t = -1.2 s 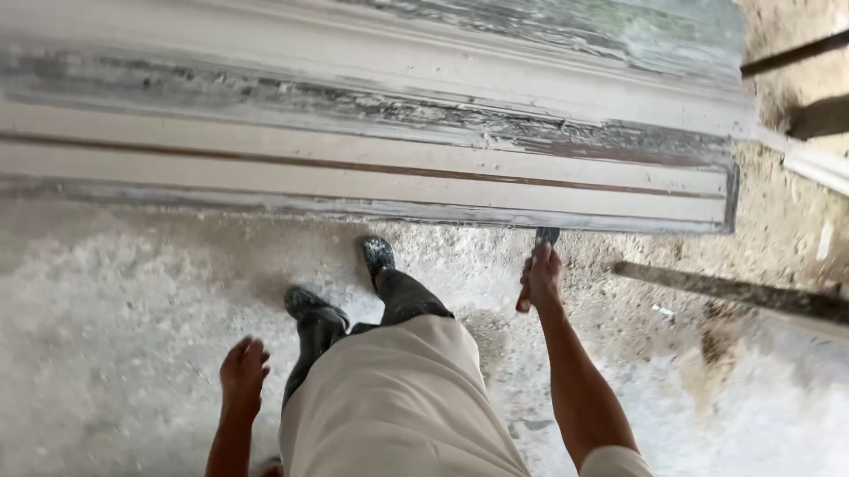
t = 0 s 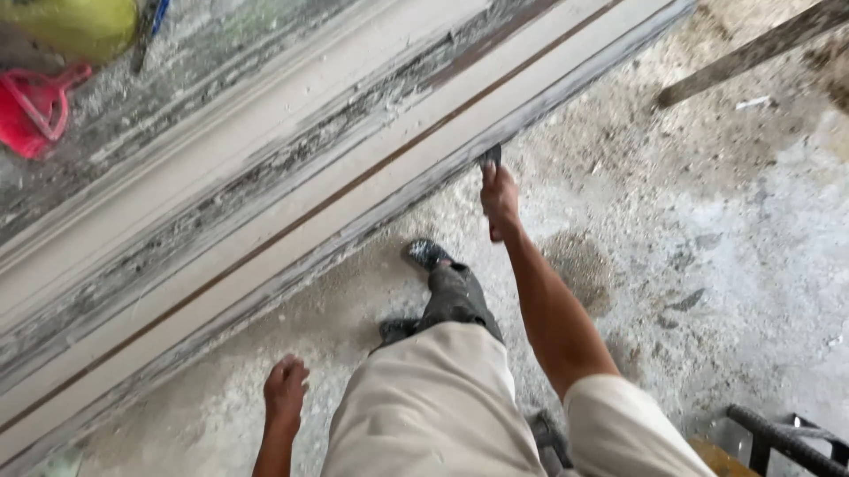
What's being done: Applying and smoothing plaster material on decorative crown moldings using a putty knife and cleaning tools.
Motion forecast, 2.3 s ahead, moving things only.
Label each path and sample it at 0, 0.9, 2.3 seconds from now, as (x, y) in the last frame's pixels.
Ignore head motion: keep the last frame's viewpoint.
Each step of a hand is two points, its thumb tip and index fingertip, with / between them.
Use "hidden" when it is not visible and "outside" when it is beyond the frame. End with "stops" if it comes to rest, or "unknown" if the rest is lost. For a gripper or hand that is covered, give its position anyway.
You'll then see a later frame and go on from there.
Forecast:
putty knife with wooden handle: (494, 183) (416, 217) (285, 362)
left hand: (300, 363)/(295, 358) (311, 376)/(306, 369) outside
right hand: (485, 167)/(476, 185) (403, 211)/(403, 218) (281, 369)/(290, 364)

